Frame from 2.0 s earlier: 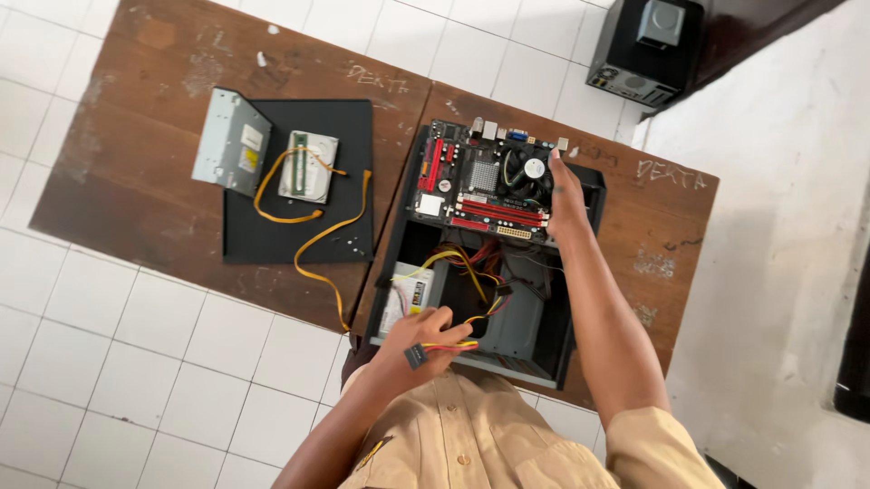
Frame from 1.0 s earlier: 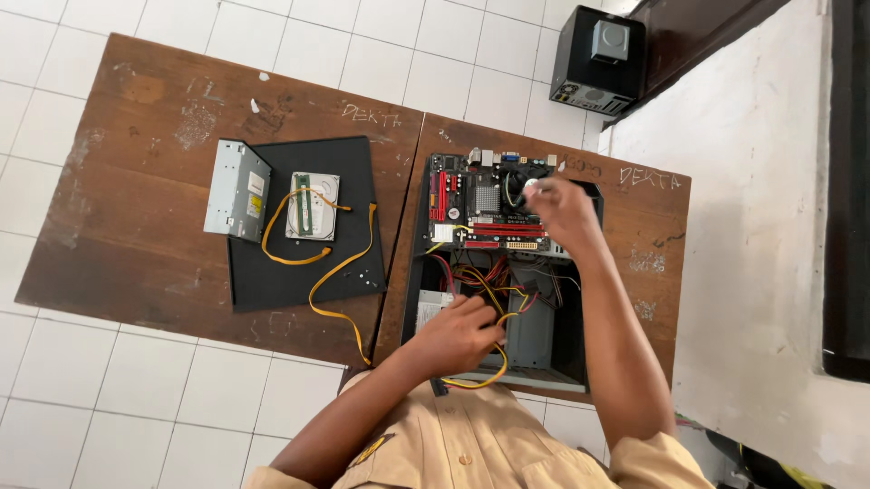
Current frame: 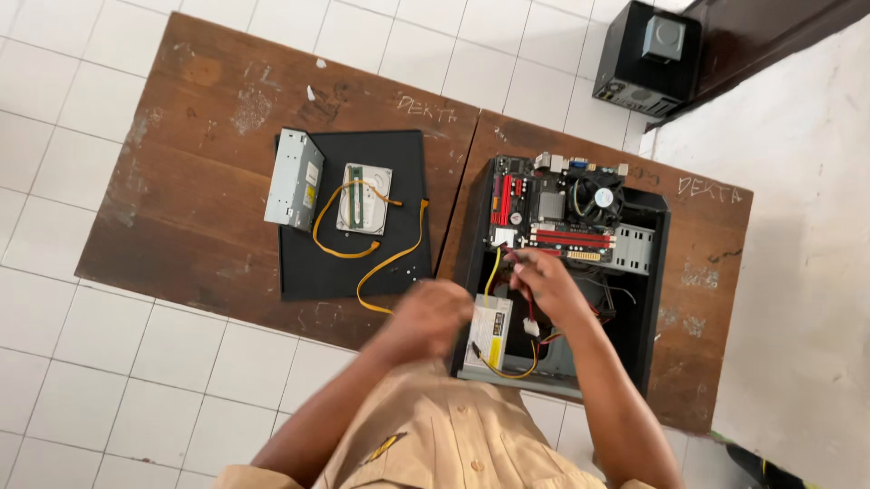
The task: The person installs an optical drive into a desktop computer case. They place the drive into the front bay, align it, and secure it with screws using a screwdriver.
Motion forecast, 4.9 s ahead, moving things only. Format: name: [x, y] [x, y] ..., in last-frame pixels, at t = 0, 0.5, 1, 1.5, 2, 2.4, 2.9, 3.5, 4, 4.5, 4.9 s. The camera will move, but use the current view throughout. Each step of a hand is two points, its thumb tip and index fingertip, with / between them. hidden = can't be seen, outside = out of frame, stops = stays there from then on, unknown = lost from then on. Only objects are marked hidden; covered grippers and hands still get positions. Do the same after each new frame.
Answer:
green RAM stick: [356, 196] [356, 196] [356, 196] [356, 196] [356, 196] [355, 182] [341, 183] [349, 155] [464, 246] [486, 281] [509, 295]
yellow SATA cable: [317, 225] [319, 220] [323, 221] [342, 255] [354, 275] stops
bundle of coloured power supply cables: [523, 306] [534, 307] [542, 311] [537, 310] [535, 307] [541, 303] [539, 304] [536, 301] [541, 301] [556, 295] [556, 295]
left hand: [460, 322]/[471, 316] [358, 265]/[355, 262] [373, 240]/[371, 246] [383, 269]/[381, 271] [374, 220]/[367, 207] [370, 191]/[328, 177] [357, 193]/[340, 186] [361, 148]/[349, 152] [464, 226]/[493, 218] [479, 267]/[483, 236] [507, 303]/[487, 248]
right hand: [516, 267]/[507, 258] [538, 285]/[527, 278] [567, 303]/[558, 293] [550, 325]/[543, 305] [546, 321]/[542, 301] [551, 322]/[550, 309] [540, 325]/[538, 310] [527, 310]/[517, 302] [512, 307]/[513, 286] [543, 307]/[541, 292] [523, 330]/[535, 300]

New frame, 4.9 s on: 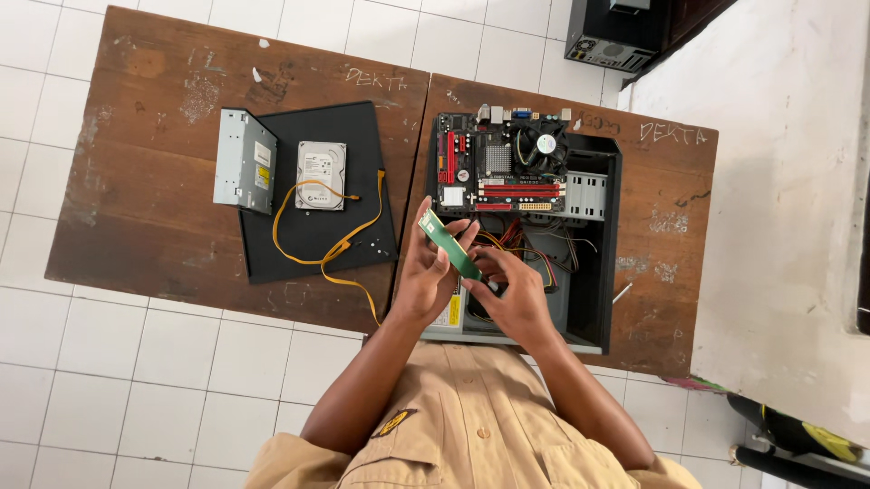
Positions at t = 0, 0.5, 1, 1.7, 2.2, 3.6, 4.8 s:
grey optical drive: [245, 160] [245, 160] [245, 160] [245, 160] [245, 160] [312, 172] [458, 201]
green RAM stick: [449, 244] [468, 255] [473, 261] [400, 214] [366, 160] hidden [359, 172]
left hand: [442, 251]/[425, 201] [449, 271]/[441, 234] [442, 269]/[432, 248] [335, 208]/[318, 178] [338, 222]/[318, 191] [290, 219]/[291, 203] [449, 242]/[428, 216]
right hand: [463, 277]/[477, 248] [496, 276]/[500, 248] [503, 273]/[506, 252] [418, 243]/[432, 225] [369, 188]/[385, 196] [421, 174]/[400, 162] [521, 240]/[547, 167]

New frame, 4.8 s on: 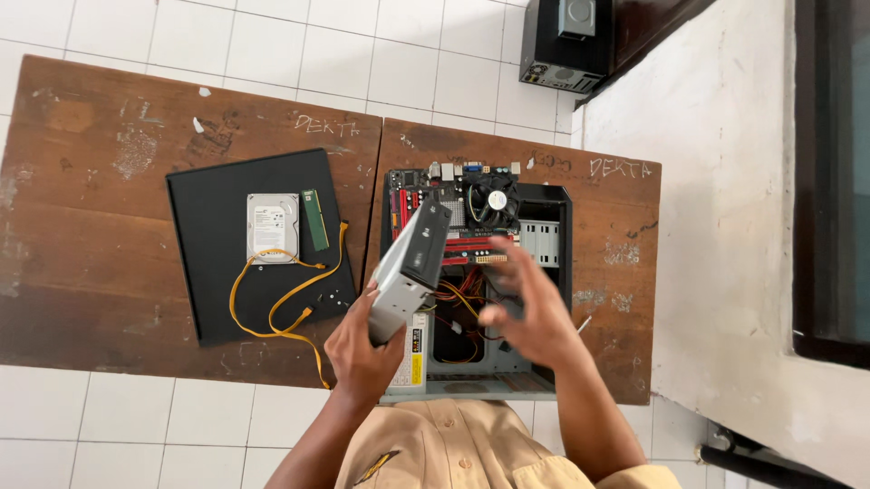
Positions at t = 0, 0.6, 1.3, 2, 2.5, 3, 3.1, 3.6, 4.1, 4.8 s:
grey optical drive: [408, 269] [317, 266] [213, 306] [58, 388] [52, 394] [75, 371] [74, 369] [109, 328] [307, 231] [345, 221]
motherboard with CPU fan: [459, 213] [455, 215] [469, 218] [220, 195] [223, 206] [225, 208] [227, 207] [220, 204] [236, 203] [236, 203]
left hand: [401, 312]/[376, 292] [330, 308]/[286, 299] [235, 338]/[179, 338] [90, 415]/[32, 427] [77, 421]/[28, 433] [95, 402]/[46, 407] [96, 401]/[45, 406] [127, 365]/[70, 370] [304, 279]/[267, 254] [351, 260]/[309, 242]
right hand: [472, 313]/[494, 236] [500, 192]/[524, 195] [528, 200]/[539, 200] [255, 156]/[280, 161] [249, 176]/[293, 170] [247, 182]/[288, 177] [249, 183]/[288, 177] [250, 170]/[286, 164] [443, 173]/[463, 136] [483, 204]/[491, 180]

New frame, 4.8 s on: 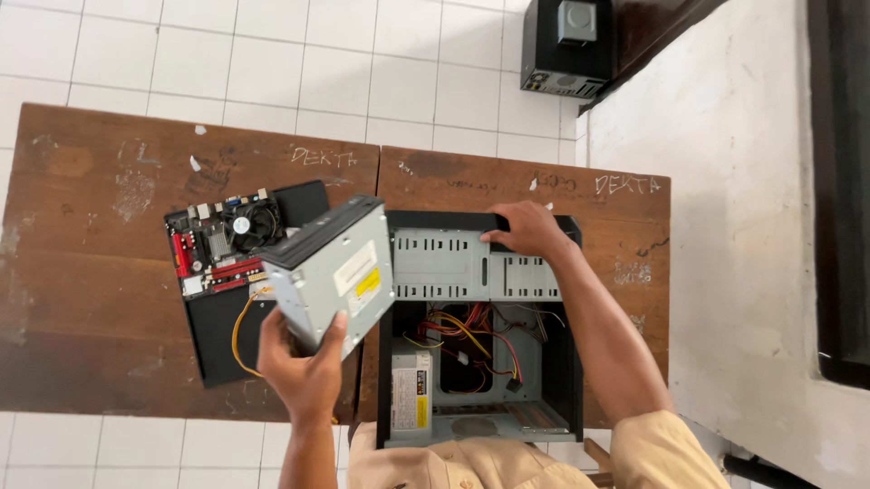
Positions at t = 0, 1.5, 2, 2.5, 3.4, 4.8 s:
grey optical drive: [333, 276] [323, 185] [393, 152] [408, 159] [413, 196] [416, 189]
open black computer case: [478, 326] [497, 350] [496, 351] [505, 349] [498, 350] [500, 344]
left hand: [341, 316]/[297, 299] [344, 244]/[273, 224] [401, 204]/[354, 170] [415, 204]/[376, 170] [440, 260]/[383, 113] [420, 209]/[425, 123]
right hand: [480, 237]/[489, 209] [506, 332]/[528, 291] [504, 321]/[522, 277] [501, 315]/[518, 269] [499, 310]/[516, 264] [499, 301]/[518, 261]

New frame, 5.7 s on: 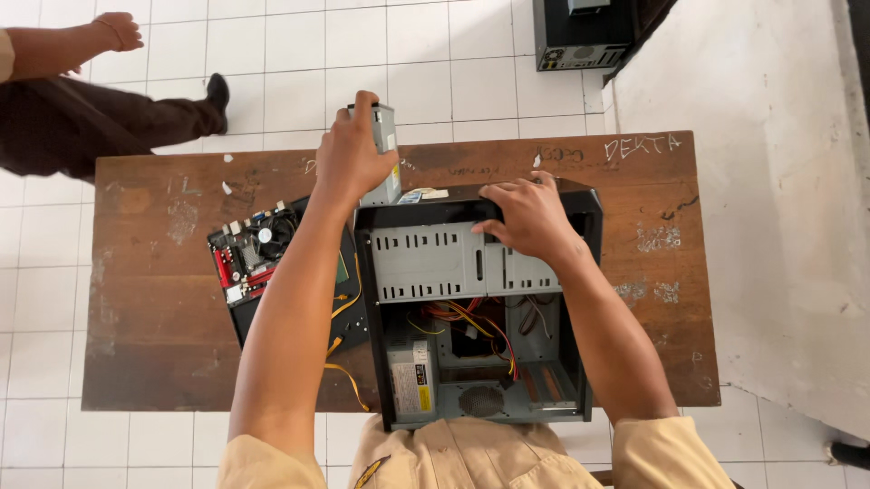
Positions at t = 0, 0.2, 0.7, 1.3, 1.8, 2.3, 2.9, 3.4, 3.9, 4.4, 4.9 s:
grey optical drive: [381, 153] [384, 150] [395, 160] [397, 167] [393, 167] [393, 167] [393, 168] [397, 169] [398, 176] [414, 186] [402, 192]
left hand: [384, 154]/[376, 105] [386, 152]/[377, 107] [397, 160]/[393, 127] [402, 144]/[399, 127] [385, 180]/[360, 155] [378, 207]/[366, 191] stops
right hand: [478, 226]/[484, 193] [470, 210]/[477, 179] [468, 213]/[476, 188] [429, 153]/[447, 138] [378, 144]/[383, 135] [374, 139]/[382, 136] [371, 133]/[370, 135] [372, 127]/[381, 142] [384, 156]/[392, 159] [395, 159]/[410, 158] [377, 170]/[396, 174]

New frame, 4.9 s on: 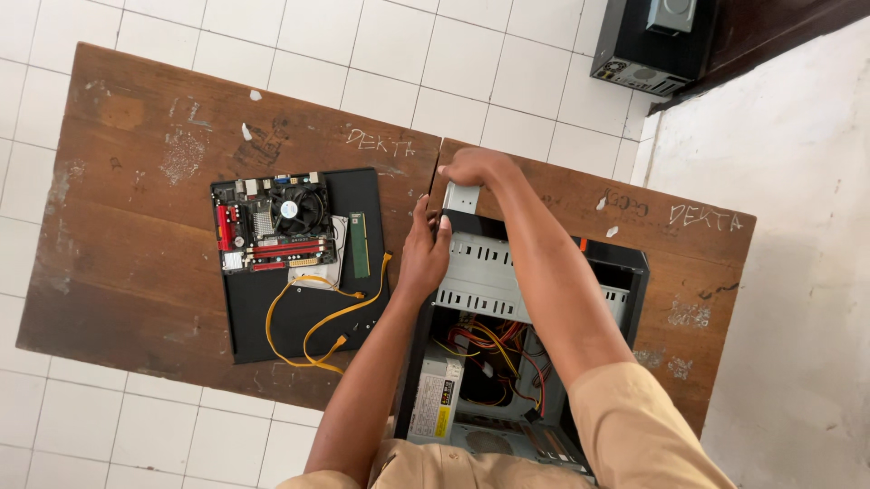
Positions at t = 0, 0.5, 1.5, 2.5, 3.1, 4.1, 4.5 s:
left hand: [444, 221]/[426, 197] [466, 252]/[435, 203] [428, 298]/[446, 265] [444, 314]/[447, 266] [449, 317]/[445, 267] [473, 331]/[441, 305] [490, 357]/[448, 307]
right hand: [443, 168]/[457, 174] [439, 187]/[445, 197] [442, 193]/[442, 199] [447, 198]/[449, 204] [438, 201]/[448, 210] [439, 203]/[452, 226] [439, 203]/[458, 235]

